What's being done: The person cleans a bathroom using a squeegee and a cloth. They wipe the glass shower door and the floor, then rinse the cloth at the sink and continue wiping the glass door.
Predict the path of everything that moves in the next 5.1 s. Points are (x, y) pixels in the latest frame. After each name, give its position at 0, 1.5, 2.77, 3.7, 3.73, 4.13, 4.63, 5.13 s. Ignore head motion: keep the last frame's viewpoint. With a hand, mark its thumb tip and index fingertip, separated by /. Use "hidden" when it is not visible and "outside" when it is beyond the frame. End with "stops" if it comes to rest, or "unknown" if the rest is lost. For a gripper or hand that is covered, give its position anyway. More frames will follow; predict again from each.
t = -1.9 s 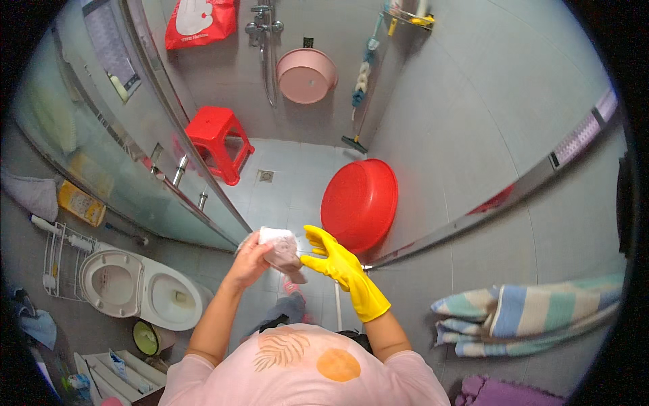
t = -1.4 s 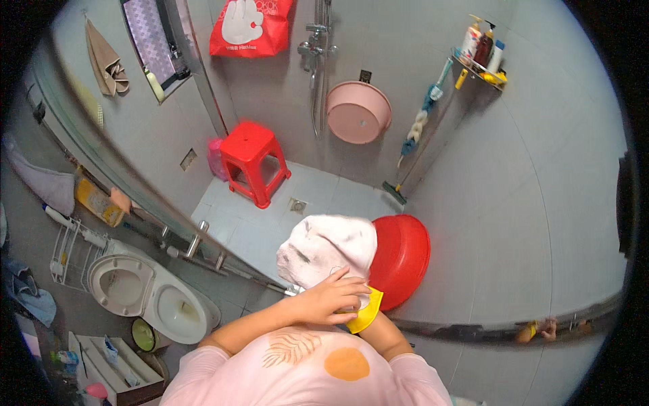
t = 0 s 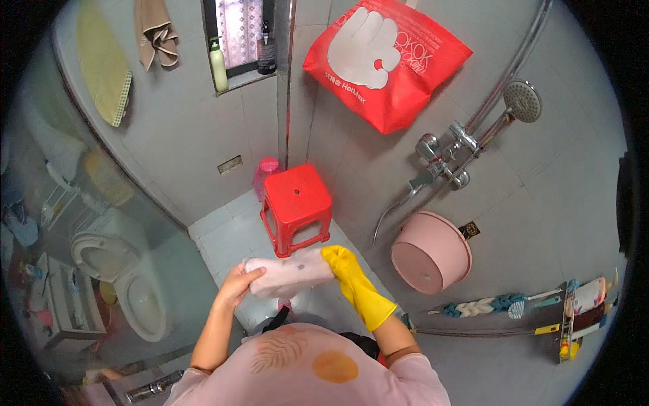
pale pink cloth: (289, 274) (271, 318) (191, 373) (243, 388) (244, 388) (198, 329) (237, 283) (262, 223)
red plastic stool: (296, 205) (285, 217) (255, 241) stops
sliding glass shower door: (96, 325) (96, 325) (103, 370) (85, 401) (86, 405) outside outside outside
left hand: (263, 270)/(262, 262) (272, 325)/(274, 330) (155, 391)/(157, 377) (210, 392)/(205, 393) (216, 388)/(206, 389) (202, 341)/(195, 330) (286, 296)/(275, 280) unknown
right hand: (321, 255)/(319, 250) (278, 220)/(285, 221) (236, 235)/(231, 262) (218, 328)/(214, 338) (224, 335)/(220, 344) (243, 319)/(232, 318) (228, 282)/(222, 285) (226, 211)/(223, 213)

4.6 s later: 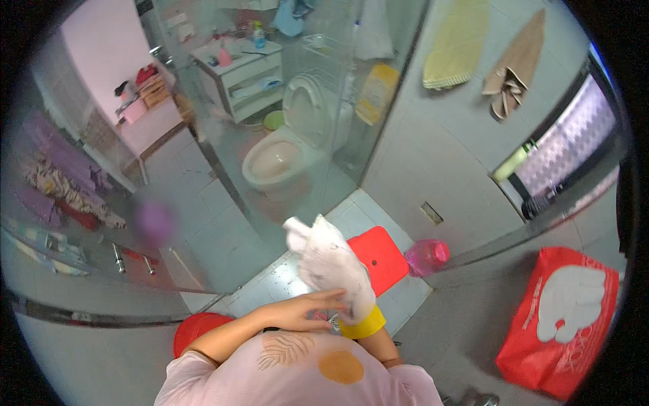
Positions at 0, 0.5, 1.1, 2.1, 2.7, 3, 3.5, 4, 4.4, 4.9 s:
pale pink cloth: (331, 266) (397, 283) (416, 266) (434, 187) (464, 121) (465, 108) (479, 81) outside outside outside
sliding glass shower door: (152, 188) (150, 194) (168, 206) (74, 229) stops
left hand: (328, 318)/(343, 305) (70, 304)/(66, 302) (69, 292)/(72, 287) (327, 124)/(335, 120) (295, 132)/(290, 126) (286, 149)/(283, 141) (321, 143)/(316, 141) outside outside unknown
right hand: (330, 257)/(325, 251) (401, 244)/(398, 241) (434, 236)/(426, 225) (446, 160)/(429, 151) (449, 112)/(444, 103) (452, 100)/(444, 96) (459, 69)/(455, 67) outside outside unknown

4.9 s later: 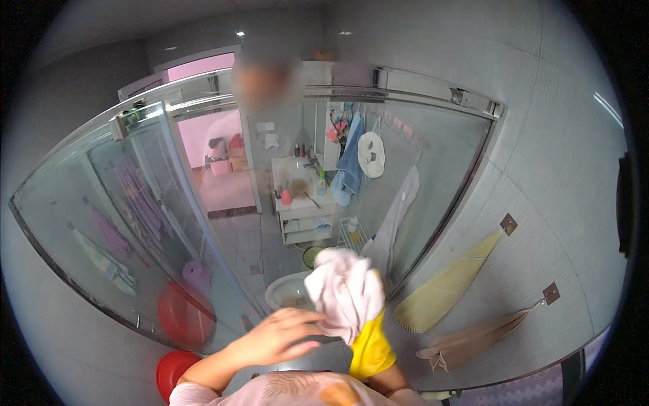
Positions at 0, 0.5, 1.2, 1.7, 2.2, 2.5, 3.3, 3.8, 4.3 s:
pale pink cloth: (345, 290) (250, 80) (312, 88) (287, 95) (303, 95) (225, 98) (346, 88) (248, 93) (469, 99)
sliding glass shower door: (137, 239) (137, 239) (132, 222) (111, 231) (103, 241) (105, 241) (101, 239) (97, 221) (97, 215)
left hand: (316, 348)/(321, 333) (214, 343)/(213, 337) (235, 245)/(226, 247) (199, 242)/(192, 246) (170, 242)/(163, 249) (169, 242)/(162, 245) (164, 241)/(159, 244) (163, 236)/(161, 238) (158, 238)/(155, 239)
right hand: (339, 278)/(347, 253) (265, 94)/(264, 75) (337, 80)/(304, 82) (273, 112)/(267, 81) (279, 118)/(285, 78) (211, 122)/(216, 93) (372, 87)/(342, 78) (232, 132)/(243, 96) (486, 106)/(453, 89)

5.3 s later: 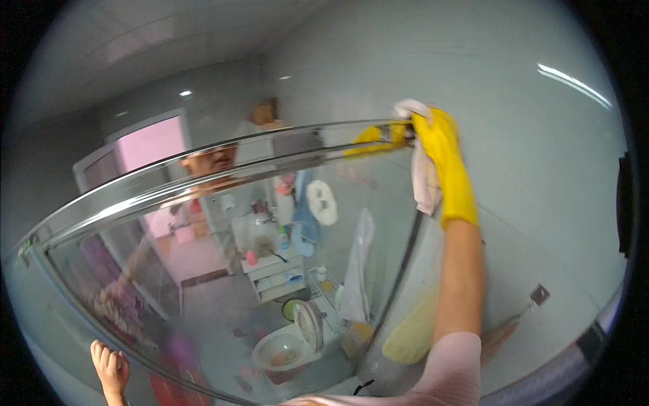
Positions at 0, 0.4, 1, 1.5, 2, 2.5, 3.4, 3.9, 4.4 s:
pale pink cloth: (422, 162) (158, 174) (59, 252) (40, 228) (98, 235) (133, 348) (214, 366) (214, 387) (66, 276)
sliding glass shower door: (56, 330) (73, 341) stops
left hand: (117, 354)/(115, 358) (136, 351)/(132, 358) (131, 381)/(126, 383) (140, 396)/(136, 397) outside outside (197, 381)/(205, 379) (196, 381)/(203, 371) (199, 392)/(199, 391)
right hand: (413, 110)/(405, 113) (173, 188)/(174, 147) (30, 254)/(35, 244) (22, 214)/(21, 209) (87, 255)/(79, 235) (130, 361)/(120, 353) (213, 347)/(211, 348) (225, 390)/(202, 366) (67, 292)/(62, 281)

